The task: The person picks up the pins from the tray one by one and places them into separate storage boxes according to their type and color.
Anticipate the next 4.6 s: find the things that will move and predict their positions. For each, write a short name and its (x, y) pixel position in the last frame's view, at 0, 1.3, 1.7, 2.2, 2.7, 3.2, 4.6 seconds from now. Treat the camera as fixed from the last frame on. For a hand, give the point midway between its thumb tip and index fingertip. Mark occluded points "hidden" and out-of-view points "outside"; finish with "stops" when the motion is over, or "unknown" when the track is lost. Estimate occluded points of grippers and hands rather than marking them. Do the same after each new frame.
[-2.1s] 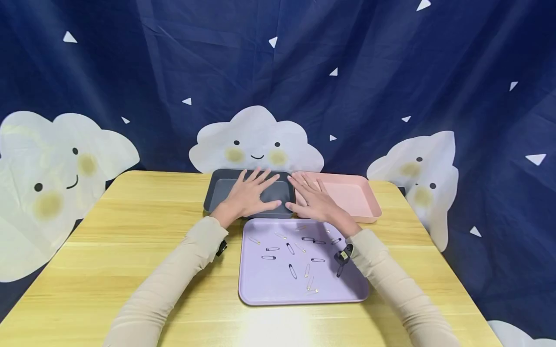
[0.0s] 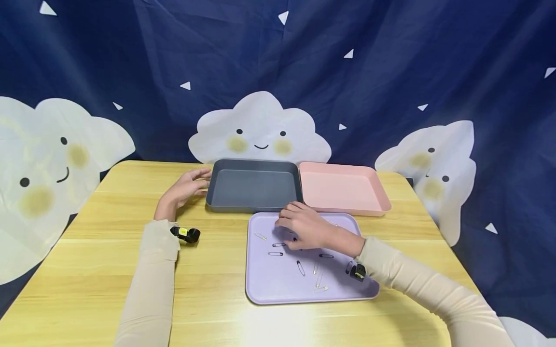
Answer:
small gold safety pin: hidden hidden hidden hidden hidden (283, 217) (281, 176)
right hand: (279, 235) (287, 232) (287, 232) (287, 233) (286, 233) (285, 215) (285, 177)

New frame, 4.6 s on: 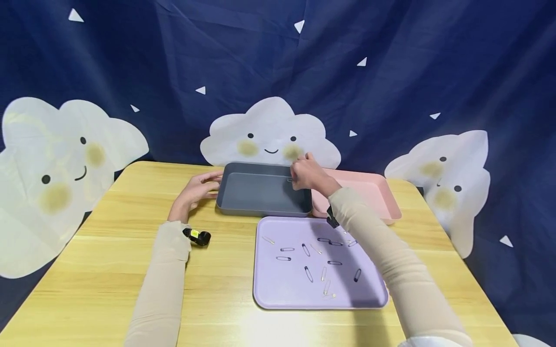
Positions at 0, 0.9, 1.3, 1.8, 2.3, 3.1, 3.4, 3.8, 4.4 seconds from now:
right hand: (295, 182) (295, 188) (294, 186) (293, 185) (282, 200) (267, 242) stops

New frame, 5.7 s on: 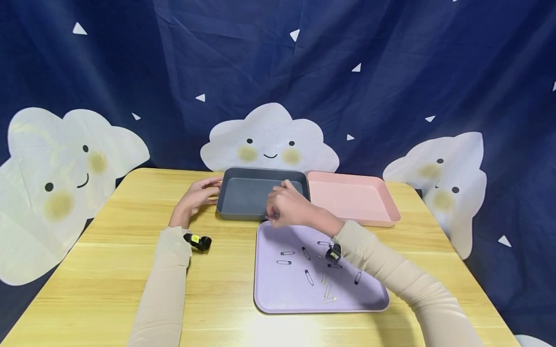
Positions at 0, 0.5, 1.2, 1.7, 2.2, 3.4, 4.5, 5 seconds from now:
small gold safety pin: (268, 219) (274, 187) (276, 183) (274, 189) stops
right hand: (271, 219) (274, 187) (276, 181) (275, 189) (274, 191) (301, 213) (317, 255) (318, 255)

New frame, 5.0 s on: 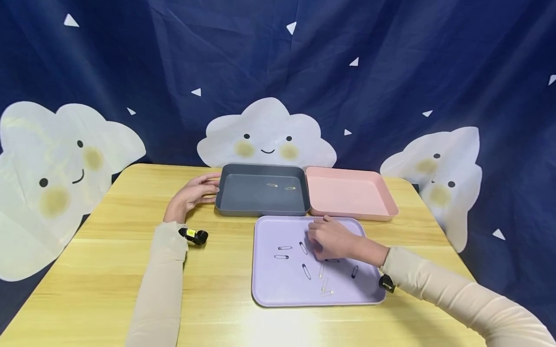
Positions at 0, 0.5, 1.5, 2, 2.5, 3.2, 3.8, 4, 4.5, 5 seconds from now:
small gold safety pin: hidden hidden hidden hidden hidden (301, 207) (297, 195) (297, 193) (292, 186) (283, 186)
right hand: (315, 250) (315, 248) (315, 249) (315, 246) (313, 238) (303, 206) (298, 194) (298, 192) (297, 187) (287, 189)

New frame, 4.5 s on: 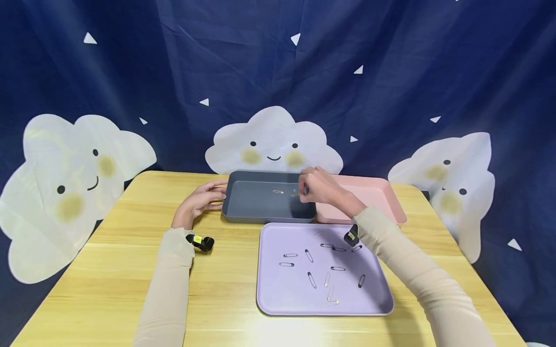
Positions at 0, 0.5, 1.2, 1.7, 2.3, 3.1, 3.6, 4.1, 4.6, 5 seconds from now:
right hand: (302, 193) (293, 195) (294, 194) (293, 195) (293, 198) (291, 198) (291, 197) (300, 198) (328, 218) (345, 244)

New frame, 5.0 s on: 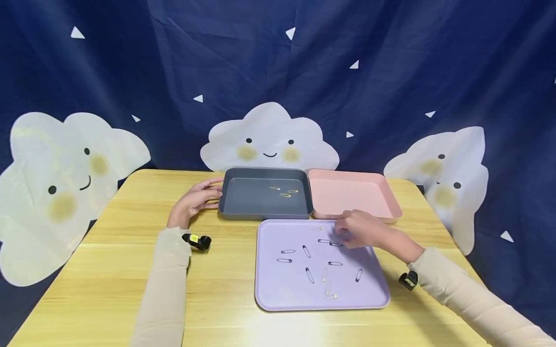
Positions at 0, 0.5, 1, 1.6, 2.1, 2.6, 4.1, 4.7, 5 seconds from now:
small gold safety pin: hidden hidden hidden hidden hidden (325, 210) (274, 175) (268, 184) (267, 188)
right hand: (342, 240) (347, 243) (349, 243) (348, 243) (345, 243) (323, 213) (277, 173) (270, 182) (269, 187)

